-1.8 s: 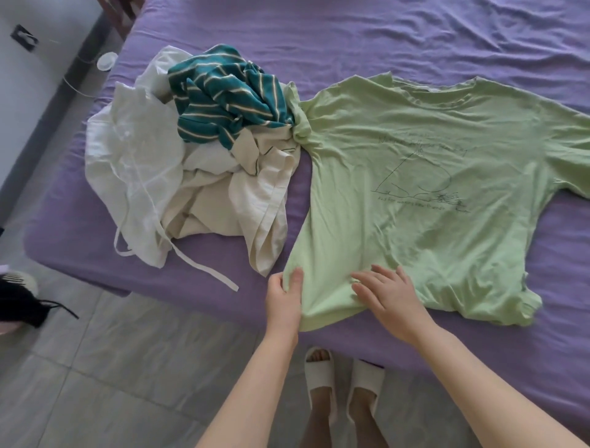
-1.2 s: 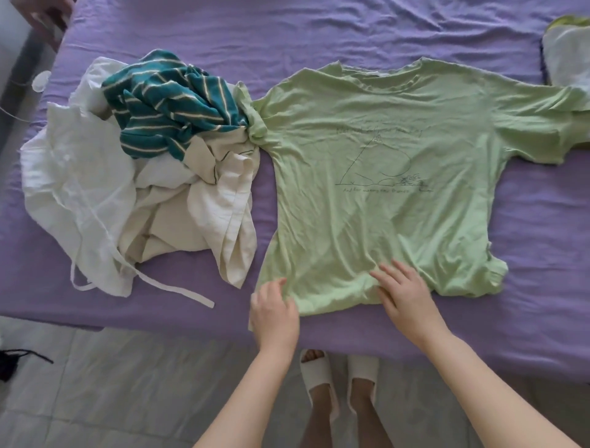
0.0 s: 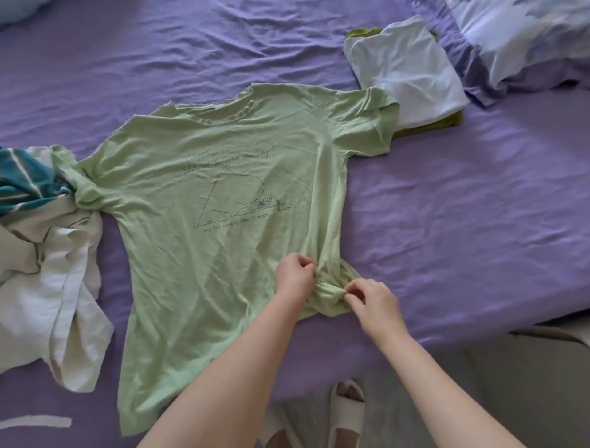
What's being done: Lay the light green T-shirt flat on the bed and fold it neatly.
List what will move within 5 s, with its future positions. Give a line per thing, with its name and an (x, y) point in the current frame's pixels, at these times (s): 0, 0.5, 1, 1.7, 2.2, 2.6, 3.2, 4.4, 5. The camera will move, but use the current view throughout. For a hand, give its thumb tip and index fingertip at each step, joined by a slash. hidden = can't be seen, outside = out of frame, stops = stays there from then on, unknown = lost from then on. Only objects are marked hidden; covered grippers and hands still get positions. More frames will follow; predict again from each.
light green T-shirt: (242, 226) (246, 227) (259, 231) (257, 240) (250, 238) (250, 233) (244, 237) (231, 235) (248, 218)
left hand: (309, 267)/(313, 266) (330, 249)/(330, 249) (381, 267)/(383, 266) (330, 350)/(320, 329) (301, 357)/(299, 351) (268, 365)/(267, 360) (149, 386)/(137, 389) (115, 390)/(112, 429) (152, 244)/(158, 260)
right hand: (347, 294)/(346, 289) (359, 290)/(355, 286) (412, 322)/(421, 305) (417, 358)/(413, 342) (385, 374)/(374, 355) (326, 349)/(325, 346) (232, 380)/(213, 353) (200, 356)/(199, 341) (211, 234)/(209, 233)

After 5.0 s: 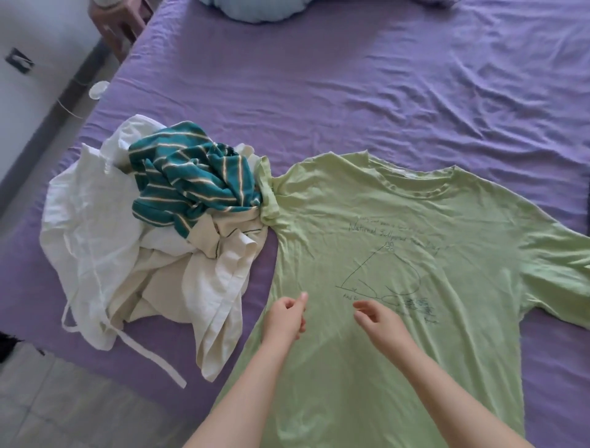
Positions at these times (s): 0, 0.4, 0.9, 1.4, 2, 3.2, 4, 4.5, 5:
light green T-shirt: (396, 319) (377, 277) (362, 241) (375, 248) (381, 257) (386, 275) (382, 287) (382, 287) (411, 258)
left hand: (304, 292)/(303, 310) (278, 210)/(266, 217) (269, 208)/(268, 204) (284, 197)/(290, 193) (309, 164)/(313, 164) (307, 251)/(310, 233) (381, 247)/(371, 222) (560, 271)/(553, 262) outside
right hand: (355, 313)/(351, 305) (318, 226)/(319, 222) (256, 163)/(268, 167) (319, 185)/(342, 177) (326, 203)/(336, 209) (336, 253)/(336, 231) (414, 274)/(411, 253) (579, 312)/outside outside

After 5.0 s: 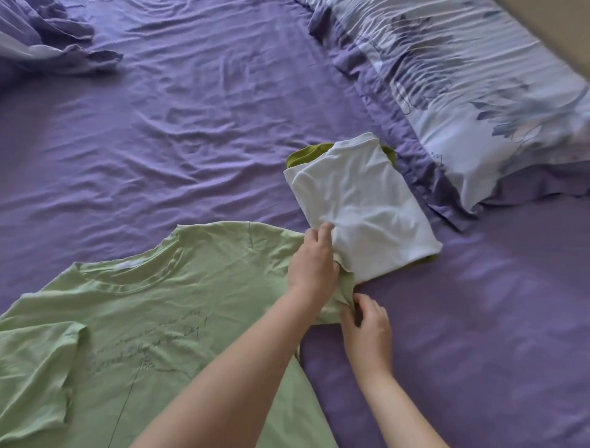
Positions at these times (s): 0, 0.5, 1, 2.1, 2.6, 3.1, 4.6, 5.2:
light green T-shirt: (161, 369) (179, 389) (171, 408) (167, 427) outside outside outside (129, 399)
left hand: (325, 258)/(329, 224) (248, 235)/(263, 237) (209, 261)/(215, 246) (195, 281)/(169, 249) (208, 445)/(197, 406) outside outside (19, 387)/(36, 388)
right hand: (346, 308)/(344, 303) (269, 319)/(268, 292) (266, 361)/(256, 331) (289, 359)/(257, 335) outside outside outside (173, 322)/(182, 322)

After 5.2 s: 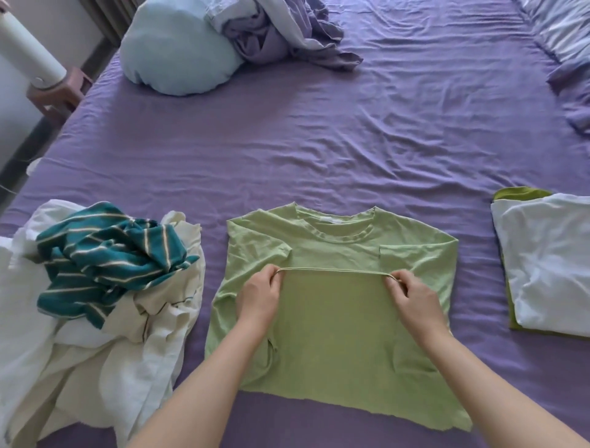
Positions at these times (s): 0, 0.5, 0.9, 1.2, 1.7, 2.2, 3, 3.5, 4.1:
light green T-shirt: (334, 314) (330, 278) (337, 279) (329, 284) (338, 275) (335, 284) (323, 276) (313, 270) (314, 271)
left hand: (278, 268)/(279, 274) (290, 205)/(281, 207) (326, 244)/(335, 231) (375, 263)/(382, 244) (395, 254)/(403, 234) (362, 278)/(357, 265) (243, 246)/(237, 223) (233, 279)/(214, 270) (236, 295)/(236, 287)
right hand: (385, 278)/(385, 281) (380, 215)/(382, 220) (382, 222)/(385, 217) (389, 277)/(397, 268) (459, 238)/(457, 242) (378, 252)/(392, 232) (244, 246)/(247, 225) (227, 244)/(238, 231) (253, 240)/(259, 223)

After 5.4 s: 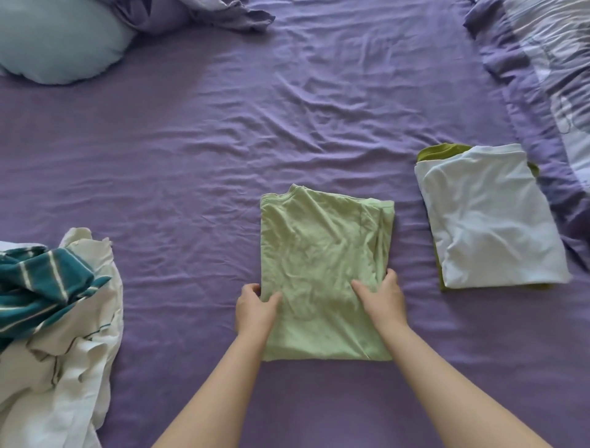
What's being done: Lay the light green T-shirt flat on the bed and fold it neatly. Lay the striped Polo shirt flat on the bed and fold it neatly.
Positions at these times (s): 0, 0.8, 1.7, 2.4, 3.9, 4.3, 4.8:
light green T-shirt: (324, 277) (323, 414) (325, 341) (514, 206) (463, 209) stops
left hand: (280, 293)/(260, 289) outside (279, 321)/(275, 324) (450, 180)/(448, 188) (246, 385)/(244, 375) outside/(34, 442) outside
right hand: (353, 281)/(382, 272) outside (361, 335)/(375, 336) outside/(585, 193) (290, 368)/(294, 336) (81, 437)/(105, 401) outside

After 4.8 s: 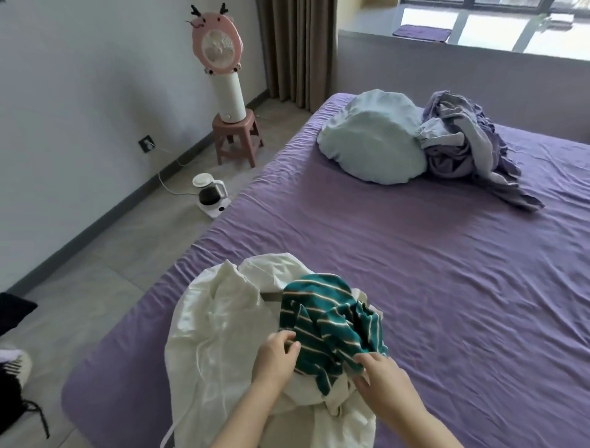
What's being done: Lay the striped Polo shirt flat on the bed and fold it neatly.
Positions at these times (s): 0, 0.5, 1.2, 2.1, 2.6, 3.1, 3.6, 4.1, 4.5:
teal striped polo shirt: (330, 328) (330, 325) (475, 363) outside hidden hidden hidden hidden outside
left hand: (297, 339)/(295, 330) (307, 290)/(301, 287) (455, 370)/(461, 356) unknown
right hand: (349, 366)/(346, 353) (329, 311)/(331, 294) (498, 326)/(490, 326) unknown

